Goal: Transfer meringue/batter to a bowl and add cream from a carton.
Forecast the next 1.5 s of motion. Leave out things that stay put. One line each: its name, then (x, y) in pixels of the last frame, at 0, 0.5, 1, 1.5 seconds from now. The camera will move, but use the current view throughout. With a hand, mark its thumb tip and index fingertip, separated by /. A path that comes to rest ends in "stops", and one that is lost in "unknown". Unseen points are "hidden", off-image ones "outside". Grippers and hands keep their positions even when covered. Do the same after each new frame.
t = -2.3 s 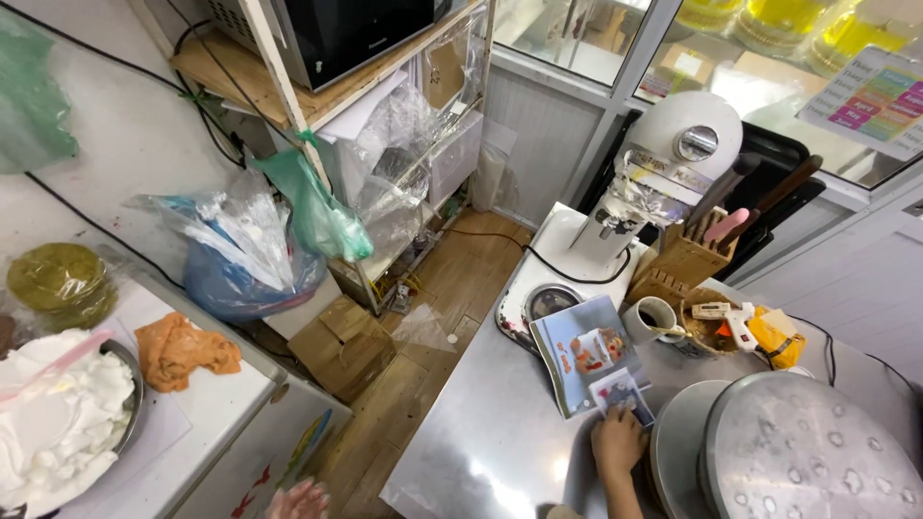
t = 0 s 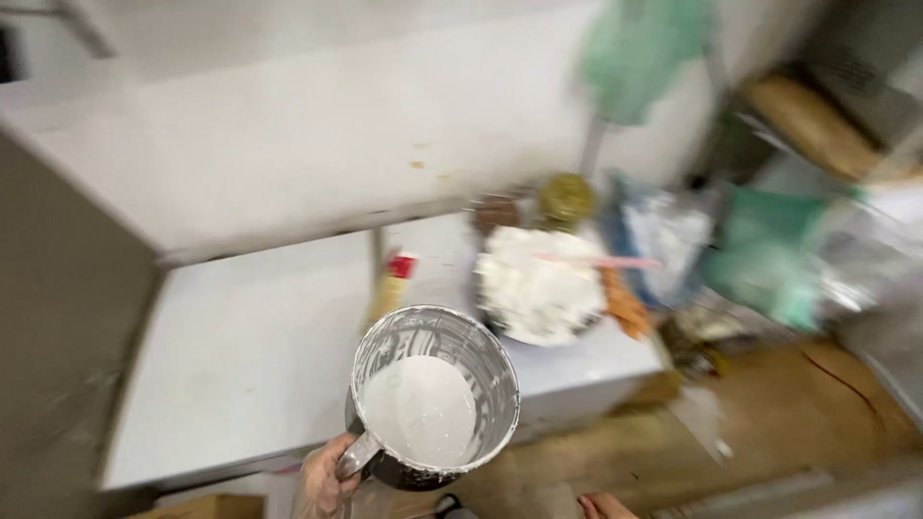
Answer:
steel mixing bowl with handle: (433, 396) (850, 496) outside outside
left hand: (331, 456)/(366, 458) (752, 486)/(737, 473) outside outside
right hand: (590, 504)/(595, 505) outside outside outside

